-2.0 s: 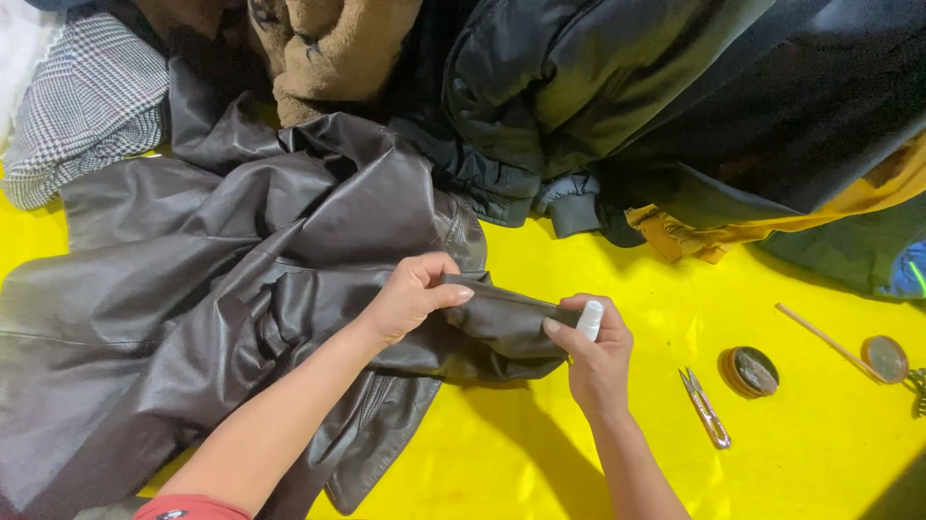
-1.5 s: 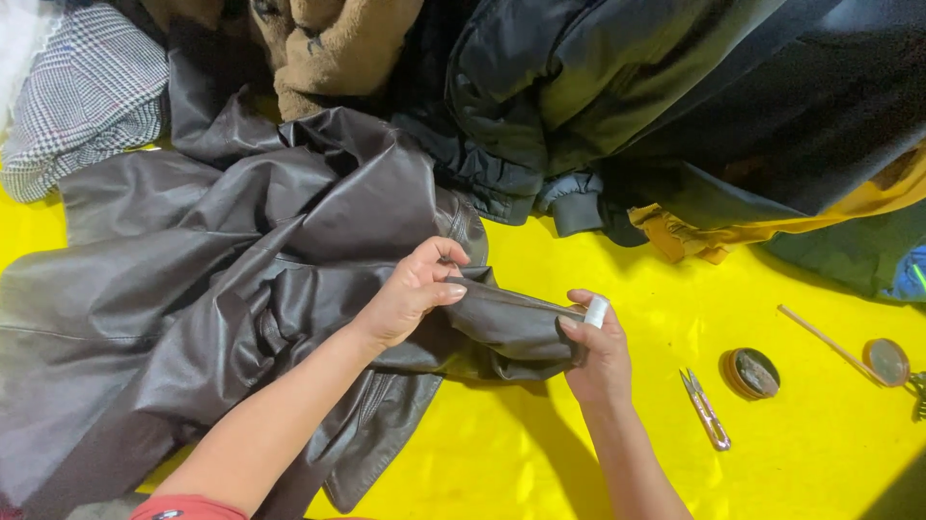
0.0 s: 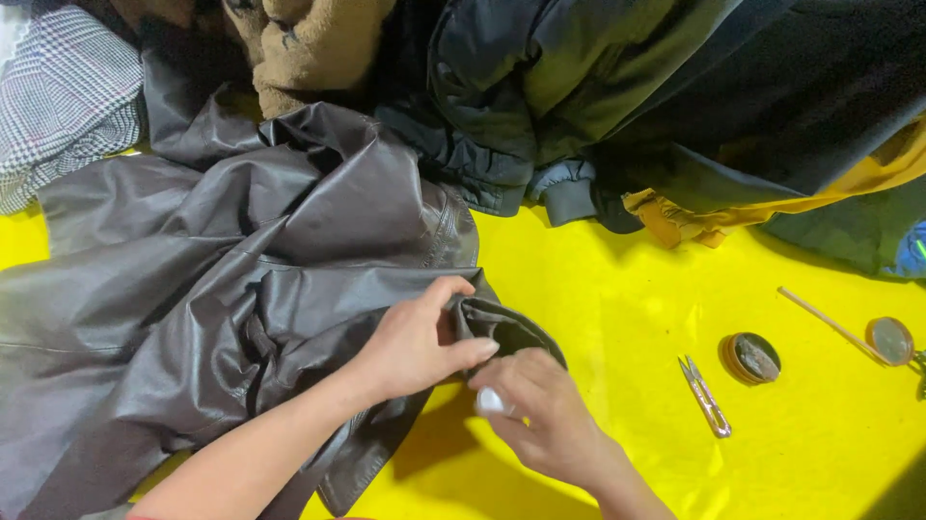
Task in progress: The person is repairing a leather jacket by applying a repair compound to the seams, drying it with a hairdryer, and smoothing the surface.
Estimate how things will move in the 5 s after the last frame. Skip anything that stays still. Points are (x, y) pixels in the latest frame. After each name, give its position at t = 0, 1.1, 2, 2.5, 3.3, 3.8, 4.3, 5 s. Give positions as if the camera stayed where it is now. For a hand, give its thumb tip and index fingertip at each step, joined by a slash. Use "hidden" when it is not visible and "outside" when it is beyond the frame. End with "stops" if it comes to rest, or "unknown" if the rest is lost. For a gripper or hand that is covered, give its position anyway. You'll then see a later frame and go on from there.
dark brown leather jacket: (239, 296) (238, 294) (248, 292) (253, 294) (250, 298) (238, 303) (261, 346) (256, 326)
small clear spray bottle with white cap: (491, 403) (564, 341) (555, 356) (561, 350) (589, 336) (581, 342) (714, 305) (577, 279)
left hand: (491, 345)/(473, 297) (444, 328)/(470, 297) (498, 361)/(480, 332) (496, 371)/(492, 362) (467, 387)/(491, 364) (488, 343)/(480, 339) (337, 244)/(333, 219) (255, 307)/(247, 306)
right hand: (487, 406)/(477, 391) (563, 337)/(557, 336) (549, 342)/(542, 342) (522, 371)/(530, 371) (549, 358)/(549, 343) (548, 345)/(543, 338) (683, 290)/(689, 283) (559, 279)/(567, 262)

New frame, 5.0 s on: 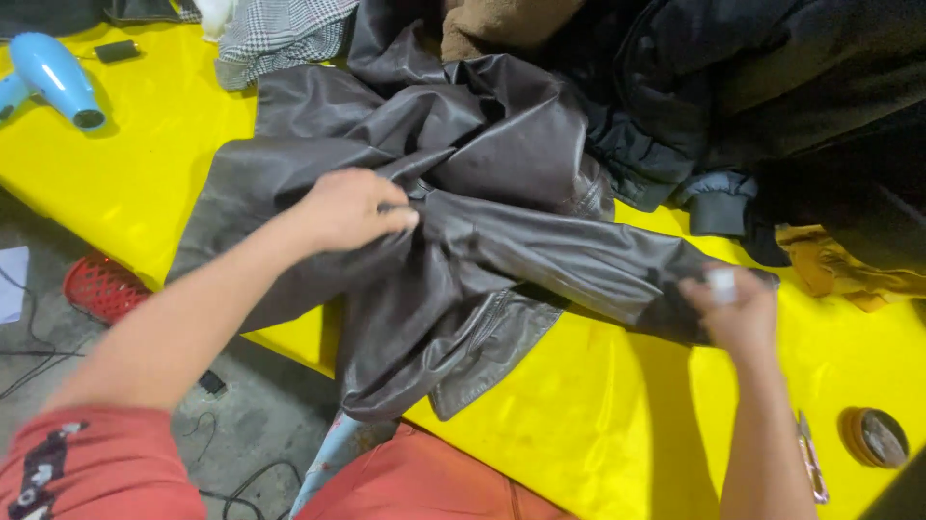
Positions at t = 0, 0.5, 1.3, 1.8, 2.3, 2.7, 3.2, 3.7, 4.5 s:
dark brown leather jacket: (420, 231) (494, 205) (489, 176) (473, 162) (479, 173) (475, 183) (519, 166) (506, 251) (516, 227)
small clear spray bottle with white cap: (721, 285) (799, 335) (791, 359) stops
left hand: (414, 217)/(402, 216) (520, 88)/(479, 106) outside (442, 18)/(449, 45) (438, 40)/(443, 62) (463, 41)/(469, 54) outside (416, 287)/(445, 318) (366, 211)/(388, 188)
right hand: (686, 285)/(699, 270) (799, 348)/(809, 326) (585, 338)/(580, 340) (853, 161)/(887, 148) (720, 203)/(780, 209) (593, 234)/(625, 200) outside (690, 508)/(599, 440) (760, 176)/(763, 146)

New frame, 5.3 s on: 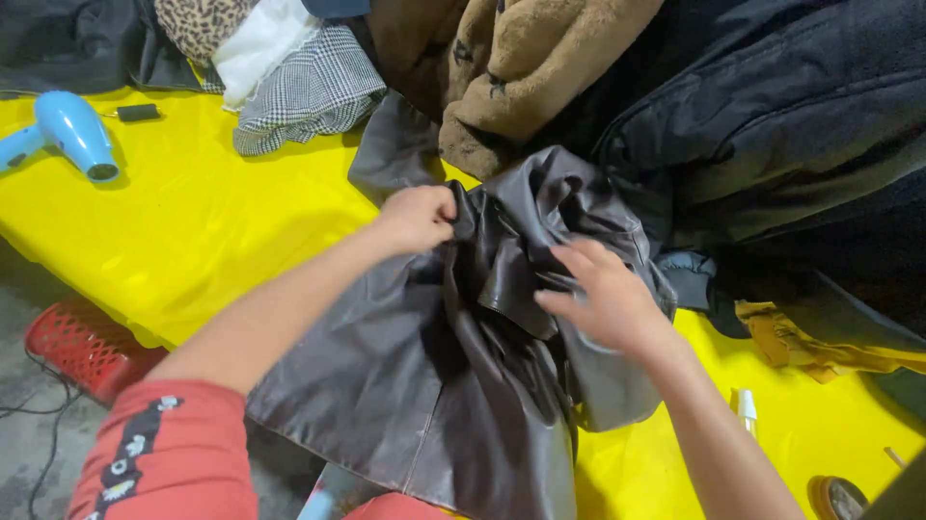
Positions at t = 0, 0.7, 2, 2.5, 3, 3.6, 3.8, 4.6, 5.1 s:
dark brown leather jacket: (470, 311) (532, 286) (436, 288) (496, 216) (453, 284) (501, 263) (492, 268) (489, 284) (483, 302)
left hand: (445, 227)/(450, 219) (468, 188)/(456, 179) (399, 317)/(407, 293) (406, 160)/(417, 153) (382, 244)/(373, 242) (415, 223)/(411, 189) (398, 204)/(387, 205) (399, 216)/(414, 189) (429, 276)/(414, 256)
right hand: (542, 300)/(556, 250) (655, 289)/(663, 268) (501, 308)/(503, 264) (751, 243)/(745, 232) (637, 274)/(640, 297) (722, 278)/(738, 282) (687, 299)/(712, 302) (701, 312)/(723, 322) (625, 334)/(646, 308)

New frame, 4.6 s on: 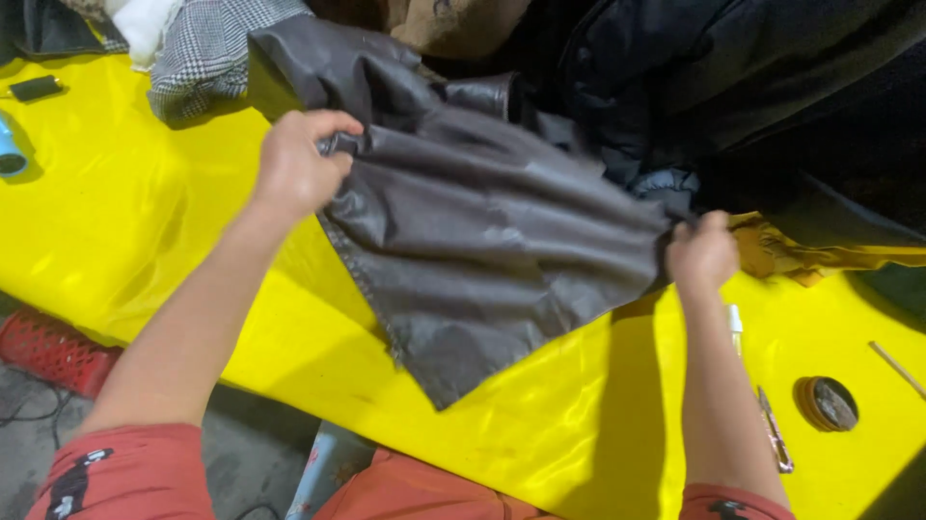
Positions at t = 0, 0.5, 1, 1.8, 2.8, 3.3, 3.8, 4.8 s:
dark brown leather jacket: (463, 224) (456, 243) (477, 249) (459, 258) (480, 246) stops
light blue hairdryer: (7, 147) (7, 147) (7, 147) (7, 147) (7, 147) outside outside (236, 183)
left hand: (349, 162)/(359, 129) (390, 223)/(372, 205) (476, 293)/(490, 228) (462, 296)/(451, 291) outside unknown
right hand: (681, 225)/(704, 232) (602, 257)/(621, 228) (488, 370)/(509, 307) (466, 381)/(459, 324) (476, 377)/(481, 333) (488, 379)/(498, 330) (501, 385)/(510, 329) (481, 383)/(491, 327)

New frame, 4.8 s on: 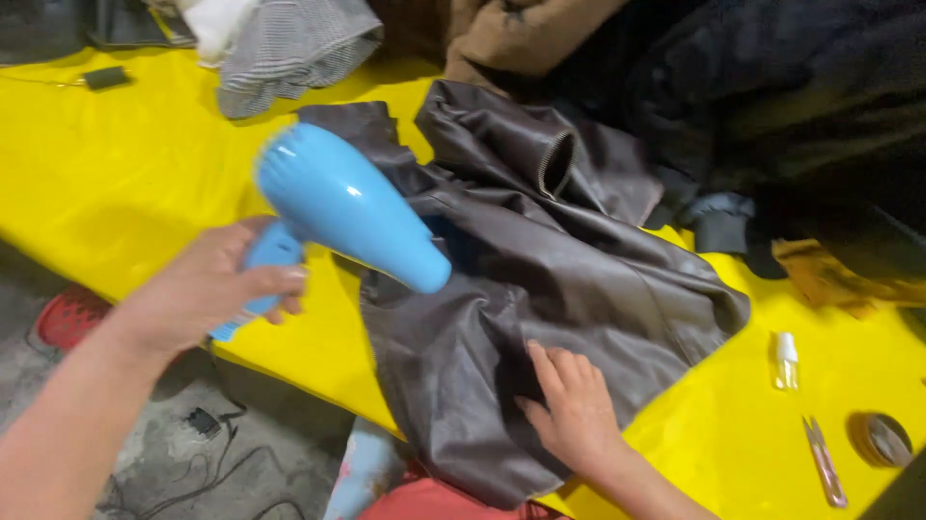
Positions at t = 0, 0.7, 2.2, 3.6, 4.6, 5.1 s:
dark brown leather jacket: (528, 282) (528, 282) (528, 282) (528, 282) (486, 255) (492, 276)
light blue hairdryer: (333, 202) (583, 331) (501, 274) (229, 126) hidden hidden
left hand: (308, 277)/(306, 263) (531, 372)/(498, 345) (463, 351)/(440, 295) (206, 192)/(171, 154) unknown
right hand: (520, 403)/(534, 347) (515, 429)/(528, 382) (517, 428)/(521, 384) (529, 418)/(538, 376) (480, 363)/(497, 317) (572, 346)/(597, 301)

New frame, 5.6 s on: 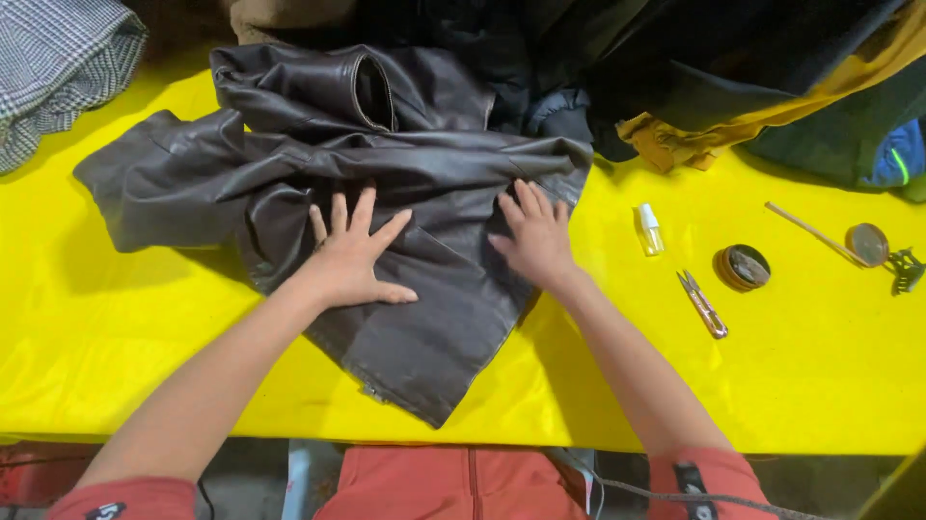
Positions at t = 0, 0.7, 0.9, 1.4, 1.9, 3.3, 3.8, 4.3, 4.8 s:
small dark applicator sponge: (747, 266) (747, 266) (747, 266) (747, 266) (747, 266) (541, 274) (548, 252) (521, 280) (489, 323)
left hand: (408, 301)/(402, 216) (421, 297)/(416, 218) (424, 293)/(417, 223) (443, 290)/(420, 219) (440, 290)/(417, 220) (468, 346)/(466, 269) (467, 347)/(466, 269) (467, 345)/(467, 267) (469, 332)/(468, 259)
right hand: (482, 247)/(492, 200) (468, 412)/(429, 372) (441, 393)/(423, 365) (548, 439)/(511, 416) (777, 254)/(777, 254) (550, 285)/(542, 275) (561, 258)/(557, 247) (536, 286)/(531, 271) (503, 336)/(496, 324)

